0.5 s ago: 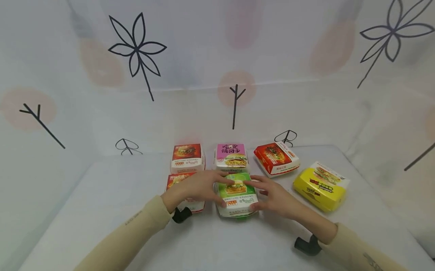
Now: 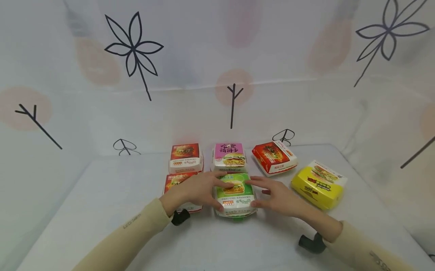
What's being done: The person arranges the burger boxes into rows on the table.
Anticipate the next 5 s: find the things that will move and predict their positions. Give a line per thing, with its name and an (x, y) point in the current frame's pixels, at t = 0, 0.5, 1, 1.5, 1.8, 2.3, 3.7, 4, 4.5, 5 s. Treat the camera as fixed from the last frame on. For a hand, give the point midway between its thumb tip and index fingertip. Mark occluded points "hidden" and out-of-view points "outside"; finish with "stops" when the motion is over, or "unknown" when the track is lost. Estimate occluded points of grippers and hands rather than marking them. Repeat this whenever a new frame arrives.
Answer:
left hand: (235, 199) (235, 200) (235, 199) (235, 199) (236, 200) (260, 163) (277, 155) stops
right hand: (255, 192) (289, 143) (288, 138) (284, 148) (283, 150) (285, 150) (294, 152) (292, 153) (296, 150) (323, 164)

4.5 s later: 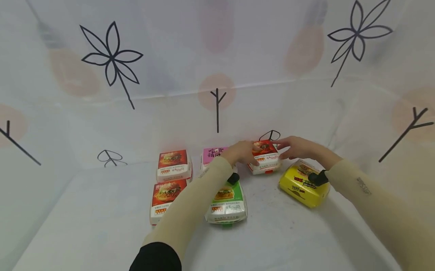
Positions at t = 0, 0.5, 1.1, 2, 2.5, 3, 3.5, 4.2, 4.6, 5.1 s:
yellow and white burger box: (305, 184) (305, 184) (305, 186) (300, 191) (293, 193) (290, 192) (288, 196) (284, 197) stops
left hand: (267, 157) (266, 158) (267, 158) (273, 162) (286, 190) (285, 195) (284, 195) (279, 192) (278, 192) (281, 193)
right hand: (282, 151) (307, 162) (312, 170) (308, 175) (301, 179) (299, 180) (302, 183) (308, 186) (308, 186) (307, 191)

